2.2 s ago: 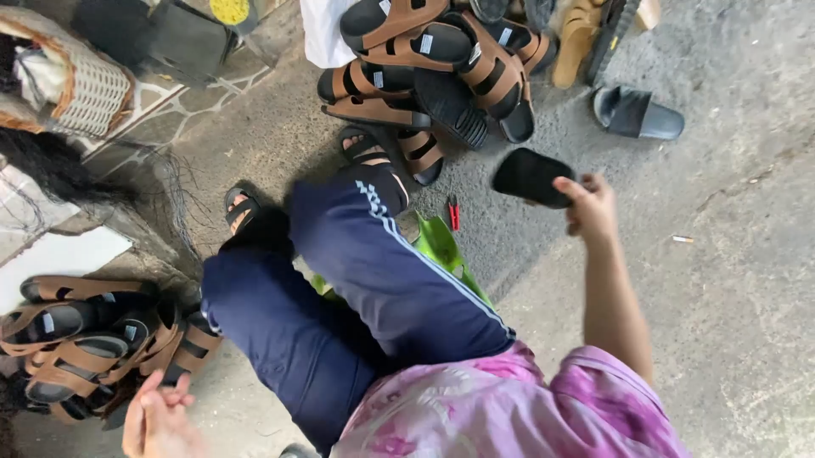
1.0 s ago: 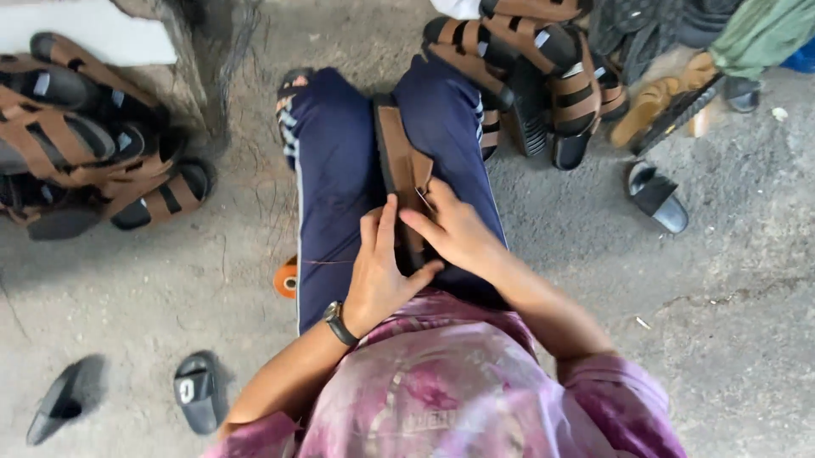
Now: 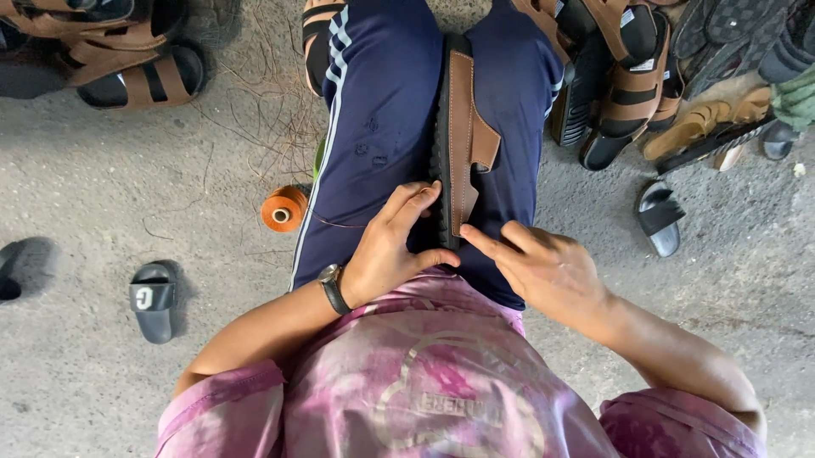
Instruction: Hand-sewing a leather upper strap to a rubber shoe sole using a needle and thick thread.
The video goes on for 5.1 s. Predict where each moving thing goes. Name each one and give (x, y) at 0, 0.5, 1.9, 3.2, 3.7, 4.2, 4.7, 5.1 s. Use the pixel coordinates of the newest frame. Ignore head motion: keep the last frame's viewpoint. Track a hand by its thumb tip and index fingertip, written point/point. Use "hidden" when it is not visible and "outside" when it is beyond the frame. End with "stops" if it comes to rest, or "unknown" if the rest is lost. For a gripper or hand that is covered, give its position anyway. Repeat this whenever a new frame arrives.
sewing awl with wooden handle: (479, 242) (457, 235) (461, 248) (482, 251) (478, 245) (467, 242) (463, 241) (488, 262)
length of thick orange-brown thread: (341, 225) (335, 226) (338, 253) (351, 267) (337, 264) (323, 261) (311, 274) (370, 243)
left hand: (459, 259)/(440, 184) (462, 257)/(447, 190) (426, 255)/(424, 260) (462, 264)/(447, 208) (458, 252)/(450, 207) (437, 245)/(419, 233) (430, 255)/(426, 226) (449, 260)/(457, 265)
right hand: (503, 247)/(462, 230) (465, 247)/(452, 225) (457, 260)/(464, 242) (505, 250)/(470, 236) (501, 246)/(473, 232) (463, 250)/(466, 231) (470, 251)/(462, 233) (504, 274)/(489, 261)

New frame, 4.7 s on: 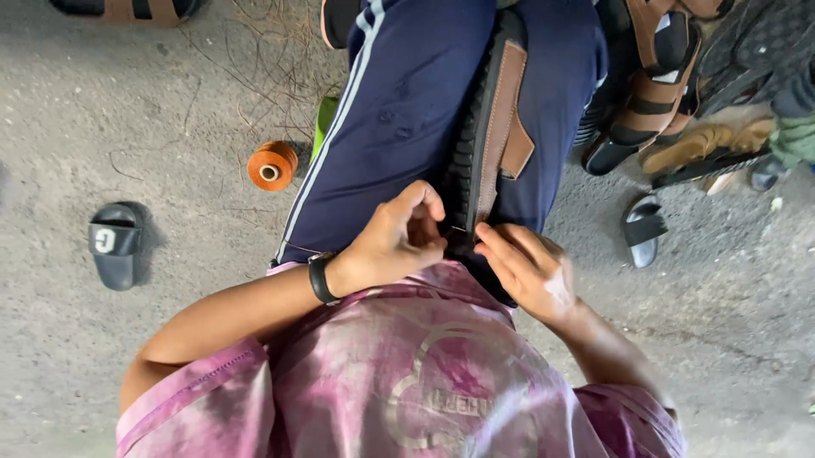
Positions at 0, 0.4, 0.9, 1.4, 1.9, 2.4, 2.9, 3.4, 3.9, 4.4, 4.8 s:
brown leather sandal with black sole: (494, 134) (495, 136) (497, 135) (517, 129) (496, 130) (498, 125) (496, 129) (486, 153) (484, 157) (484, 167) (463, 153)
sewing awl with wooden handle: (476, 237) (500, 262) (511, 264) (521, 266) (516, 242) (500, 228) (496, 227) (460, 250) (470, 259) (502, 290) hidden
length of thick orange-brown thread: (312, 249) (379, 226) (521, 239) (487, 243) (443, 211) (380, 190) (363, 188) (341, 203) (326, 248) (358, 244) (496, 278)
left hand: (439, 245)/(440, 215) (463, 255)/(468, 260) (462, 255)/(460, 213) (443, 157)/(484, 181) (465, 249)/(425, 188) (462, 239)/(462, 181) (467, 238)/(470, 186) (441, 270)/(446, 224) (430, 253)/(425, 227) (454, 281)/(458, 282) (427, 272)/(428, 271)
right hand: (482, 247)/(478, 228) (514, 277)/(502, 262) (504, 284)/(509, 244) (511, 267)/(495, 256) (500, 239)/(484, 228) (511, 230)/(483, 214) (519, 232)/(491, 213) (455, 261)/(464, 232) (454, 262)/(464, 242) (509, 307)/(479, 294) (768, 263)/(746, 282)

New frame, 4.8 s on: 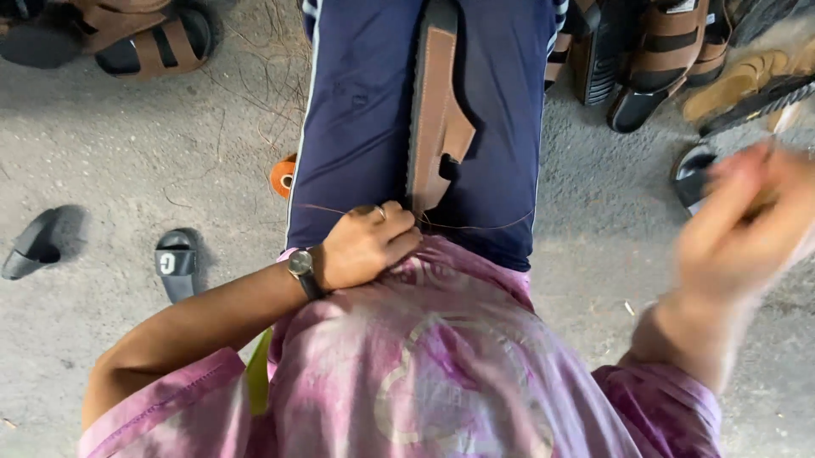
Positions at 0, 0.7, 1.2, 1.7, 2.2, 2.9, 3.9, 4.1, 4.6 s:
brown leather sandal with black sole: (437, 117) (438, 116) (440, 105) (440, 105) (448, 107) (448, 106) (454, 109) stops
sewing awl with wooden handle: hidden hidden (475, 238) (462, 208) (451, 201) (456, 213) (480, 231) (485, 235) (477, 194)
length of thick orange-brown thread: (471, 228) (481, 209) (428, 209) (366, 110) (318, 181) (306, 208) (477, 195) (441, 205) (373, 98)
left hand: (410, 235)/(414, 235) (419, 252)/(416, 238) (397, 142)/(425, 176) (341, 35)/(364, 76) (426, 216)/(418, 164) (416, 206)/(415, 193) (432, 222)/(407, 195) (421, 178)/(418, 204) (330, 42)/(338, 69)
right hand: (760, 153)/(742, 183) (728, 167)/(722, 146) (463, 236)/(451, 229) (454, 226)/(450, 188) (474, 209)/(440, 189) (448, 220)/(451, 196) (594, 207)/(590, 173) (477, 236)/(463, 205) (468, 204)/(454, 186)

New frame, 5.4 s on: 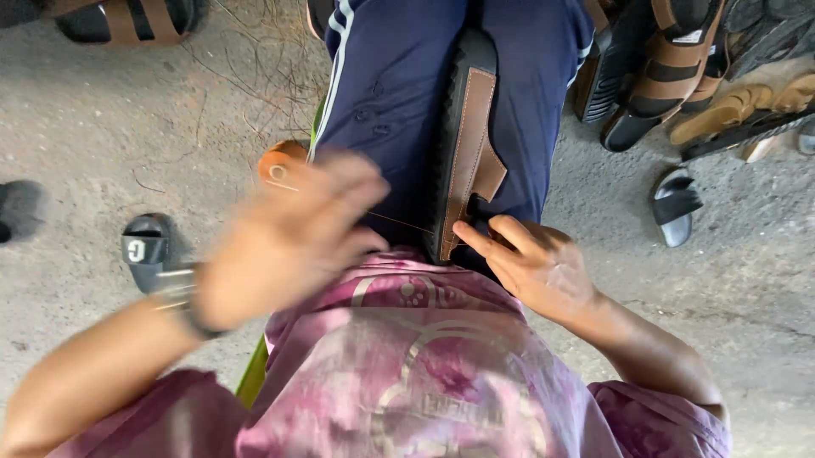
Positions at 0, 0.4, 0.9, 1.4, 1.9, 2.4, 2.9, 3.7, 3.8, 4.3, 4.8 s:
brown leather sandal with black sole: (469, 149) (472, 137) (467, 143) (469, 138) (464, 141) (464, 121) (468, 136) (467, 140) (459, 138) (469, 138) (467, 146)
sewing awl with wooden handle: (481, 240) (461, 231) (468, 240) (484, 245) (543, 243) (486, 242) (474, 229) (467, 237) (466, 238) hidden hidden
length of thick orange-brown thread: (401, 223) (329, 201) (307, 255) (342, 227) (480, 229) (424, 183) (357, 156) (340, 179) (317, 212) (347, 213) (489, 233)
left hand: (328, 238)/(326, 190) (443, 246)/(435, 200) (425, 235)/(425, 222) (452, 255)/(449, 260) (434, 265)/(414, 227) (444, 91)/(462, 126) (433, 233)/(433, 182) (416, 240)/(404, 235) (403, 230)/(416, 235) (450, 247)/(466, 237) (438, 268)/(431, 236)
right hand: (494, 242)/(458, 226) (468, 248)/(455, 226) (460, 248)/(467, 222) (500, 259)/(482, 244) (560, 267)/(552, 223) (467, 245)/(453, 236) (487, 241)/(456, 216) (458, 243)/(460, 217) (459, 246)/(464, 220) (531, 272)/(493, 250) (712, 237)/(689, 228)

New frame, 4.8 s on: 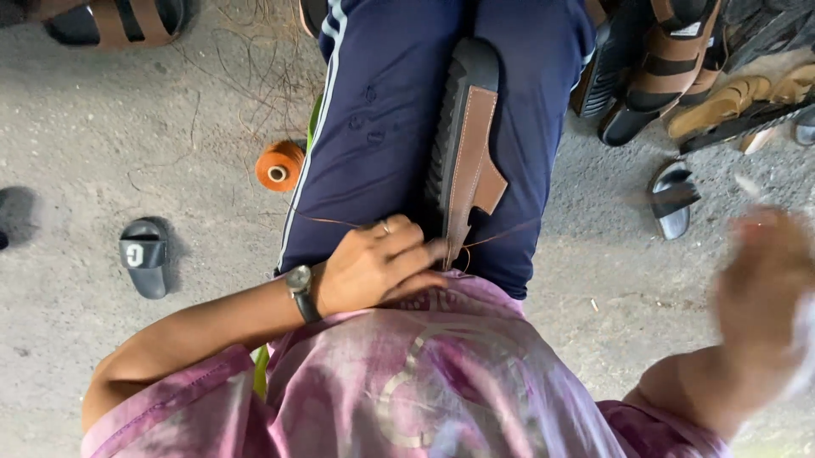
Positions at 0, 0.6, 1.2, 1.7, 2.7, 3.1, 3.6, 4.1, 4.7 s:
sewing awl with wooden handle: hidden (494, 257) (479, 235) (470, 237) (501, 262) (514, 273) (491, 228) (469, 223) (466, 233)
length of thick orange-brown thread: (490, 238) (430, 191) (428, 135) (396, 120) (495, 241) (469, 244) (412, 193) (347, 162) (309, 227)
left hand: (441, 275)/(433, 244) (441, 87)/(439, 146) (442, 248)/(438, 197) (417, 244)/(414, 250) (449, 270)/(440, 242) (457, 211)/(468, 247) (384, 122)/(391, 82) (453, 237)/(448, 180) (431, 237)/(428, 212)
right hand: (714, 243)/(690, 234) (477, 257)/(466, 249) (498, 243)/(469, 220) (464, 248)/(470, 223) (693, 246)/(688, 235) (492, 272)/(483, 257) (500, 238)/(469, 218) (479, 233)/(464, 215) (480, 245)/(469, 222)

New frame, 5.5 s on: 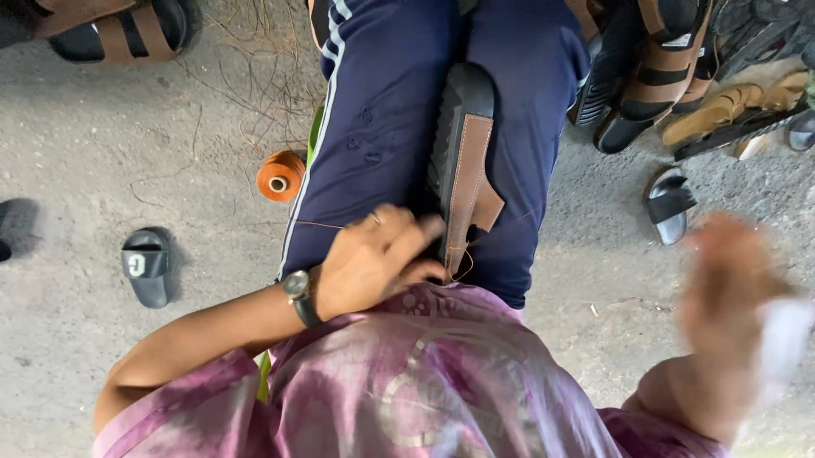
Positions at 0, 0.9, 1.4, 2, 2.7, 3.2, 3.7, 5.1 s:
sewing awl with wooden handle: hidden (490, 235) (471, 234) (466, 242) (524, 263) (499, 284) hidden (475, 229)
length of thick orange-brown thread: (469, 254) (407, 198) (352, 173) (312, 241) (486, 258) (467, 251) (411, 150) (511, 180)
left hand: (446, 284)/(433, 236) (359, 111)/(367, 81) (448, 251)/(445, 189) (429, 239)/(427, 214) (453, 274)/(446, 267) (440, 234)/(463, 244) (385, 40)/(375, 81) (424, 236)/(420, 226)
right hand: (700, 254)/(699, 224) (499, 247)/(465, 226) (490, 244)/(467, 226) (459, 250)/(465, 224) (580, 283)/(562, 267) (480, 285)/(474, 252) (597, 205)/(607, 185) (467, 239)/(478, 223)

